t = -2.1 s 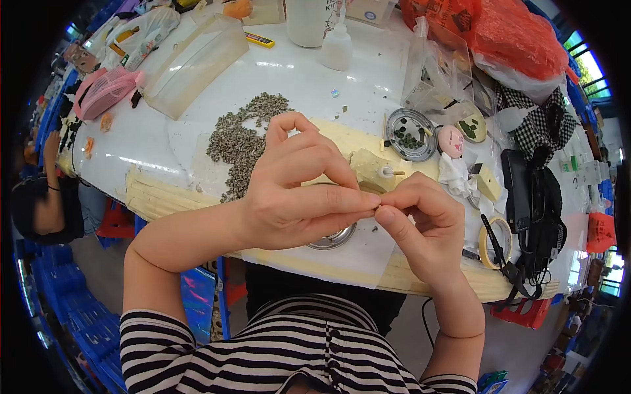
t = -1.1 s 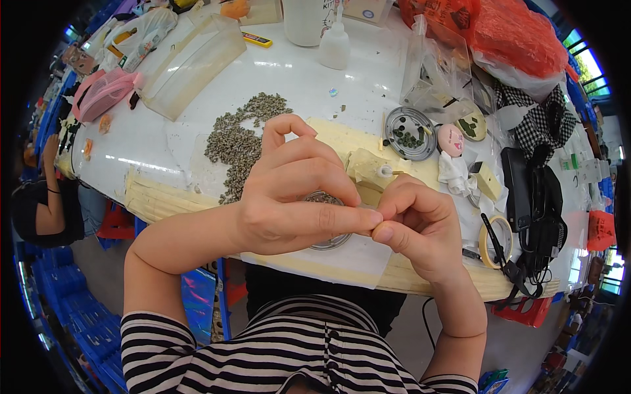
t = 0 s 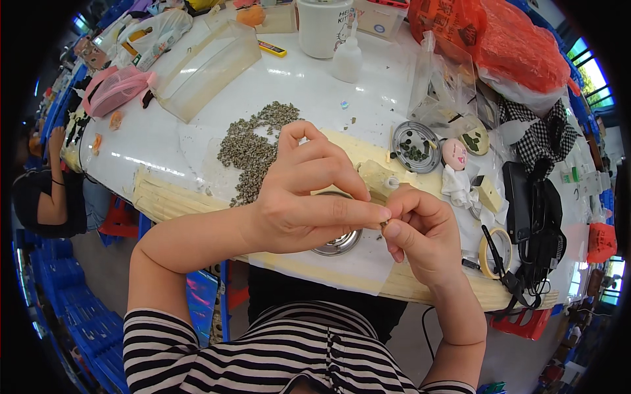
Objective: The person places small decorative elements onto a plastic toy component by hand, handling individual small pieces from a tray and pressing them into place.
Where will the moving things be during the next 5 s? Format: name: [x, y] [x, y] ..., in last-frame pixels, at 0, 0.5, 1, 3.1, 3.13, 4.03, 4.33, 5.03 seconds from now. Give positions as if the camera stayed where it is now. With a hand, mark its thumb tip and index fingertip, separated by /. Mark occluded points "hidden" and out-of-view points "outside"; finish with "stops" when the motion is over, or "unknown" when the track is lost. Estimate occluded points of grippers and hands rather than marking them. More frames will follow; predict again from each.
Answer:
small grey-gold ornament piece: [385, 225] [384, 225] [381, 228] [381, 207] [379, 206] [366, 197] [374, 196] [373, 196]
left hand: [361, 226]/[380, 215] [364, 226]/[382, 217] [366, 229]/[380, 219] [361, 210]/[372, 203] [360, 208]/[370, 202] [357, 199]/[358, 194] stops
right hand: [384, 224]/[382, 218] [382, 225]/[382, 217] [381, 229]/[384, 221] [389, 210]/[384, 205] [389, 211]/[383, 203] [374, 213]/[373, 192] [378, 213]/[381, 192] [380, 217]/[380, 192]

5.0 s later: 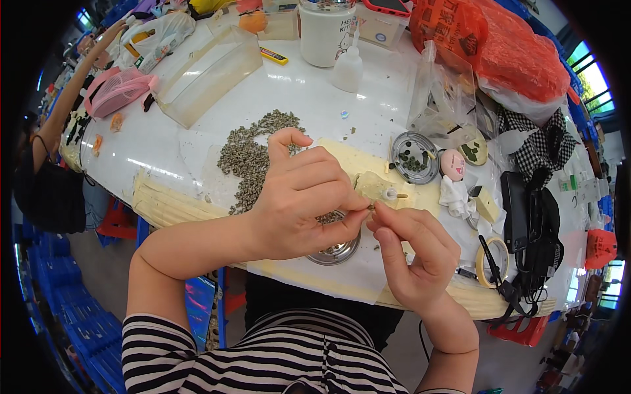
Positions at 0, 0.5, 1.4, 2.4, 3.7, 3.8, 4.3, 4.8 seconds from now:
small grey-gold ornament piece: [371, 207] [362, 206] [375, 224] [367, 204] [378, 206] [382, 219] [368, 206] [365, 208]
left hand: [354, 210]/[357, 209] [349, 210]/[347, 210] [356, 224]/[359, 224] [349, 207]/[351, 206] [352, 209]/[366, 207] [355, 214]/[369, 214] [344, 209]/[356, 205] [347, 209]/[349, 207]
right hand: [377, 228]/[378, 204] [373, 222]/[370, 202] [378, 230]/[377, 219] [375, 227]/[372, 199] [393, 220]/[375, 198] [390, 220]/[374, 206] [371, 226]/[375, 206] [368, 228]/[371, 203]

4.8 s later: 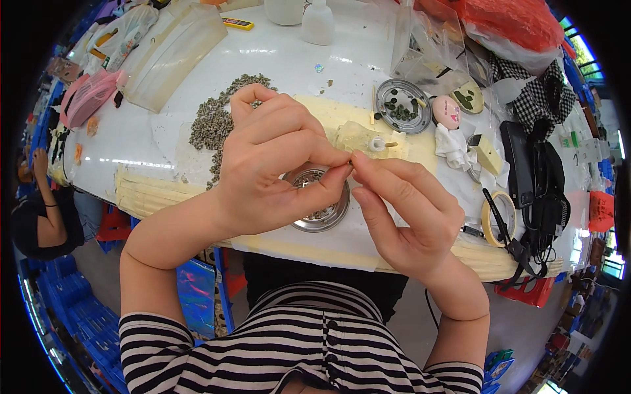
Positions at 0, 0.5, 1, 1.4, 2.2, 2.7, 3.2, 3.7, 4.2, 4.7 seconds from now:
small grey-gold ornament piece: [350, 163] [353, 163] [359, 170] [332, 187] hidden hidden hidden hidden hidden hidden
small grey-gold ornament piece: [368, 208] [368, 208] [368, 208] [370, 207] [372, 188] [373, 176] [369, 182] [370, 181] [366, 184] [384, 202]
left hand: [331, 166]/[331, 164] [328, 169]/[335, 162] [334, 175]/[340, 170] [321, 192]/[321, 188] [357, 195]/[364, 179] [352, 183]/[365, 172] [349, 188]/[363, 177] [352, 188]/[361, 175] [348, 187]/[357, 179] [275, 180]/[273, 166]
right hand: [356, 186]/[354, 155] [357, 184]/[358, 157] [382, 189]/[381, 176] [381, 209]/[385, 203] [372, 187]/[376, 186] [383, 172]/[371, 169] [373, 185]/[368, 178] [376, 183]/[370, 178] [372, 187]/[370, 180] [395, 206]/[399, 201]

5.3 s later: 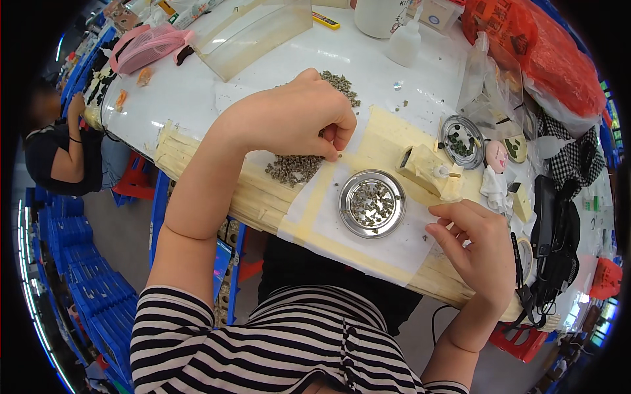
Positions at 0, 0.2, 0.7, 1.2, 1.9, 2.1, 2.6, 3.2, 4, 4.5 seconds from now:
small grey-gold ornament piece: [339, 156] [339, 156] [343, 153] [353, 152] [386, 173] [397, 180] [427, 202] [425, 188] stops
thin glue needle with tan grip: [454, 174] [454, 174] [454, 174] [454, 174] [454, 174] [454, 174] [454, 174] [454, 174] [465, 175] [458, 201]
left hand: [331, 161]/[328, 150] [321, 165]/[318, 153] [333, 161]/[327, 151] [343, 150]/[340, 145] [409, 222]/[424, 203] [406, 224]/[427, 202] [408, 206]/[424, 197] [405, 190]/[417, 185] stops
right hand: [430, 228]/[438, 214] [429, 229]/[436, 215] [426, 231]/[433, 216] [424, 232]/[430, 217] [417, 217]/[413, 209] [427, 211]/[412, 208] [433, 205]/[419, 200] [444, 202]/[428, 189] [470, 184]/[480, 179] [459, 205]/[476, 198]

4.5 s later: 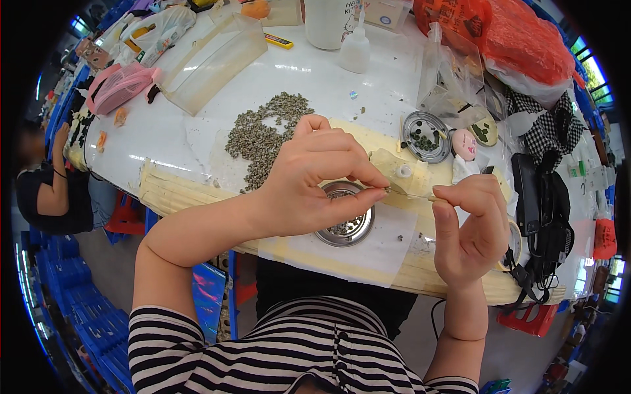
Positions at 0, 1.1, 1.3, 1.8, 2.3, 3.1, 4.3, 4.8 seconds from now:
thin glue needle with tan grip: [422, 197] [419, 196] [419, 196] [418, 198] [419, 198] [422, 196] [421, 196] [412, 174]
right hand: [424, 201]/[439, 191] [420, 200]/[435, 190] [419, 201]/[435, 191] [418, 203]/[435, 192] [419, 203]/[437, 192] [425, 199]/[439, 193] [427, 194]/[440, 198] [423, 177]/[434, 178]

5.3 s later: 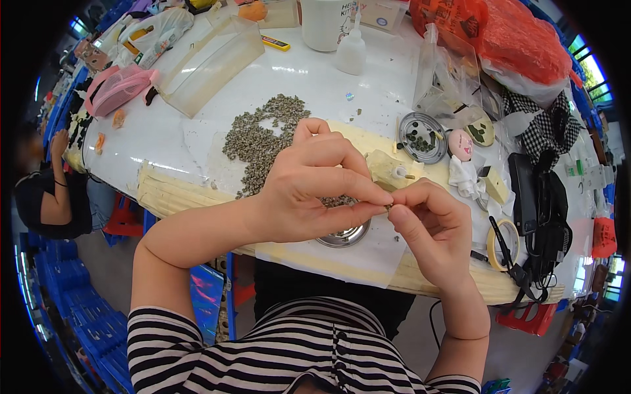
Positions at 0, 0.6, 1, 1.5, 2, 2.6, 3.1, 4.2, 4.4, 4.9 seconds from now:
small grey-gold ornament piece: [388, 207] [387, 209] [387, 202] [380, 187] [383, 186] [387, 202] [379, 190] [384, 200] [378, 185] [381, 189]
left hand: [366, 209]/[382, 201] [364, 209]/[379, 203] [364, 202]/[378, 199] [361, 189]/[370, 185] [360, 188]/[371, 181] [365, 202]/[379, 198] [361, 192]/[370, 187] [363, 198]/[375, 195] [357, 189]/[369, 183] [358, 191]/[371, 184]
right hand: [387, 210]/[387, 204] [385, 216]/[387, 210] [388, 212]/[387, 204] [389, 206]/[387, 185] [394, 203]/[393, 178] [387, 209]/[380, 195] [384, 212]/[385, 194] [388, 212]/[384, 195] [382, 212]/[383, 188] [390, 206]/[381, 180]

